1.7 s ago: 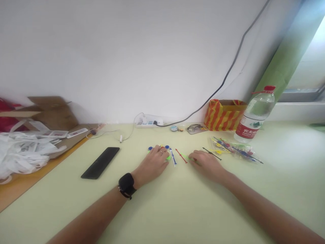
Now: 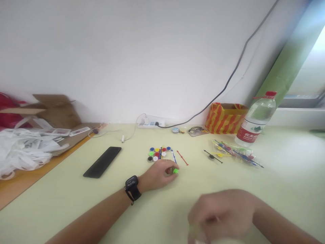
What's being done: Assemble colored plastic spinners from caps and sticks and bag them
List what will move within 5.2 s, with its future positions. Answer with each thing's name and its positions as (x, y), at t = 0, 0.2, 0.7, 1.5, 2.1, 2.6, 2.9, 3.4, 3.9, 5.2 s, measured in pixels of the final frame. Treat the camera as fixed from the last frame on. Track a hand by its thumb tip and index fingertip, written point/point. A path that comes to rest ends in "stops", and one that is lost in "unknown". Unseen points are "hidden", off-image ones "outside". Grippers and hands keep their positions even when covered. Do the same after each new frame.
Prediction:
green plastic cap: (176, 171) (175, 170) (176, 167) (179, 169) (179, 169) (179, 163) (179, 164) (181, 165) (180, 169) (210, 157)
green plastic stick: hidden (183, 171) (181, 167) (177, 171) (179, 170) (179, 169) (180, 165) (181, 170) (181, 169) (209, 156)
white plastic cap: (164, 155) (164, 155) (164, 155) (164, 155) (164, 155) (164, 155) (164, 155) (164, 155) (164, 155) (170, 163)
left hand: (176, 175)/(179, 172) (179, 174)/(180, 172) (181, 173)/(182, 167) (183, 175)/(185, 174) (180, 174)/(183, 172) (178, 165)/(176, 162) (177, 165)/(176, 161) (180, 169)/(178, 163) (183, 179)/(177, 174) (172, 164)/(172, 165)
right hand: outside (183, 176)/(184, 182) (185, 168)/(178, 160) (182, 174)/(183, 172) (184, 166)/(184, 165) (186, 164)/(181, 158) (186, 167)/(194, 181) (182, 168)/(185, 174) (181, 171)/(186, 178) (185, 175)/(179, 166)

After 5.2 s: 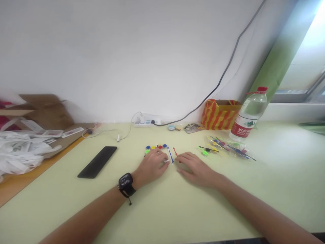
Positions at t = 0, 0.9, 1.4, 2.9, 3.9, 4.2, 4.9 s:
white plastic cap: (166, 161) (170, 167) (171, 168) (171, 168) (175, 167) stops
white plastic stick: (169, 156) (174, 162) (177, 165) (181, 164) (172, 166) (173, 168) (176, 167)
left hand: (168, 162)/(168, 162) (173, 171)/(175, 168) (173, 173)/(176, 170) (173, 173)/(174, 169) (179, 170)/(179, 167) stops
right hand: (181, 172)/(174, 163) (182, 171)/(178, 170) (183, 171)/(179, 173) (187, 169)/(178, 164) (179, 168)/(180, 167) (179, 169)/(180, 169) (181, 167)/(181, 166)

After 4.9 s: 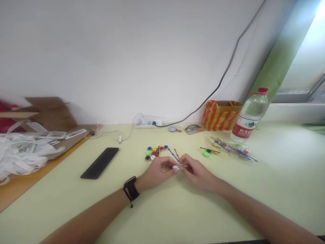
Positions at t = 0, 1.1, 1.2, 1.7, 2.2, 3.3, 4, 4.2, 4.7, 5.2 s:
white plastic cap: (176, 167) (176, 162) (176, 161) (177, 163) (176, 163) (179, 166) (192, 158) (195, 156) (203, 151) (203, 151)
white plastic stick: (177, 167) (176, 166) (176, 166) (178, 167) (177, 165) (180, 166) (204, 150) stops
red plastic cap: (161, 148) (161, 148) (161, 148) (161, 148) (161, 148) (161, 148) (161, 148) (162, 148) (167, 152) (173, 165)
blue plastic stick: (173, 155) (173, 155) (173, 155) (173, 155) (173, 155) (173, 155) (173, 155) (173, 155) (175, 155) (180, 163)
left hand: (179, 171)/(180, 169) (175, 163)/(175, 159) (175, 163)/(174, 160) (176, 166)/(175, 161) (174, 162)/(172, 159) (180, 171)/(178, 173) (164, 158)/(164, 148) (164, 159)/(164, 149) (166, 160)/(169, 154) (174, 168)/(178, 168)
right hand: (182, 168)/(182, 167) (184, 164)/(180, 150) (183, 165)/(180, 149) (179, 168)/(184, 173) (182, 170)/(186, 174) (183, 171)/(186, 175) (204, 150)/(204, 150) (188, 161)/(185, 156) (182, 175)/(176, 166) (183, 172)/(177, 168)

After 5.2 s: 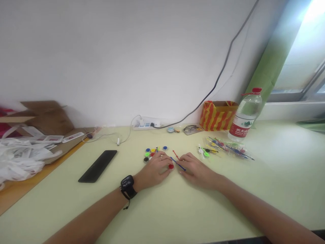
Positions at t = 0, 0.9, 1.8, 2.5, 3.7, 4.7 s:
red plastic stick: (176, 155) (176, 155) (180, 171) (172, 173) (177, 167) (175, 163)
blue plastic stick: (178, 164) (189, 158) (186, 156) stops
left hand: (172, 169)/(176, 169) (177, 176)/(176, 174) (177, 170)/(176, 170) (162, 152)/(177, 165) (176, 170)/(176, 169) (173, 162)/(174, 157)
right hand: (181, 173)/(176, 169) (188, 160)/(183, 157) (184, 167)/(183, 170) (179, 169)/(177, 173) (180, 166)/(180, 169) (182, 160)/(190, 175)

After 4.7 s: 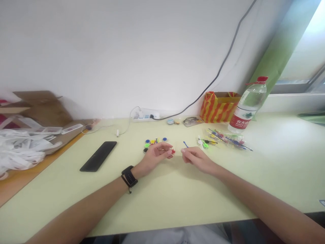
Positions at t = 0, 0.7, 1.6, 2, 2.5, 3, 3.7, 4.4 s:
red plastic cap: (173, 152) (176, 156) (174, 153) (174, 155) (173, 153) (175, 155) (198, 141) hidden
red plastic stick: (174, 152) (177, 155) (175, 153) (176, 156) (175, 153) (175, 155) (196, 138) (192, 139)
left hand: (172, 152)/(173, 148) (175, 158)/(175, 153) (173, 155)/(172, 152) (174, 159)/(174, 154) (173, 154)/(173, 152) (175, 159)/(174, 153) (169, 156)/(168, 139) (170, 158)/(175, 151)
right hand: (181, 149)/(189, 164) (178, 156)/(180, 161) (178, 155)/(184, 164) (178, 157)/(179, 162) (181, 153)/(191, 166) (177, 158)/(179, 162) (197, 141)/(200, 145) (190, 149)/(187, 149)

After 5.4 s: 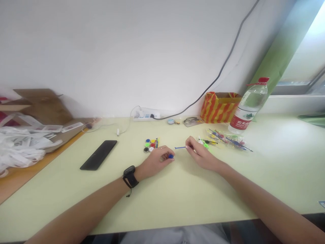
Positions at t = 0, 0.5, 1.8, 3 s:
blue plastic stick: (183, 147) (172, 157) (176, 155) (177, 156)
right hand: (188, 147)/(189, 150) (179, 157)/(176, 158) (182, 149)/(180, 151) (177, 157)/(180, 162)

